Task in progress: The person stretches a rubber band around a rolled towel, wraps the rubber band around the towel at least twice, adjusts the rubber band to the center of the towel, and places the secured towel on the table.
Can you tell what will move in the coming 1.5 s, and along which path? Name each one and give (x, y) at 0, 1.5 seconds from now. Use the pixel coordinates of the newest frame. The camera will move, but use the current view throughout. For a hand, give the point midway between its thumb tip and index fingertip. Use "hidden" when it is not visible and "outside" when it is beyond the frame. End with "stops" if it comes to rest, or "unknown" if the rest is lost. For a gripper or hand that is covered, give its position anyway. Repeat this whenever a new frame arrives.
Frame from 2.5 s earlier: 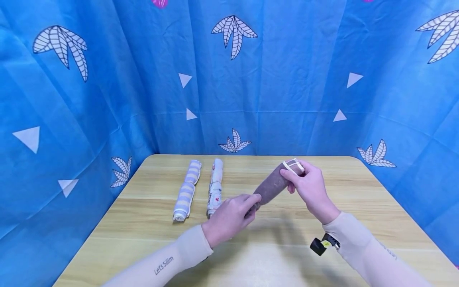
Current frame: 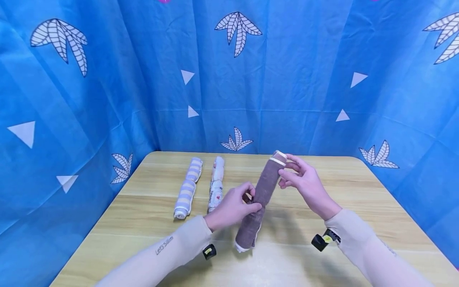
brown rolled towel: (260, 201) (243, 188)
left hand: (255, 203) (242, 183)
right hand: (279, 164) (276, 184)

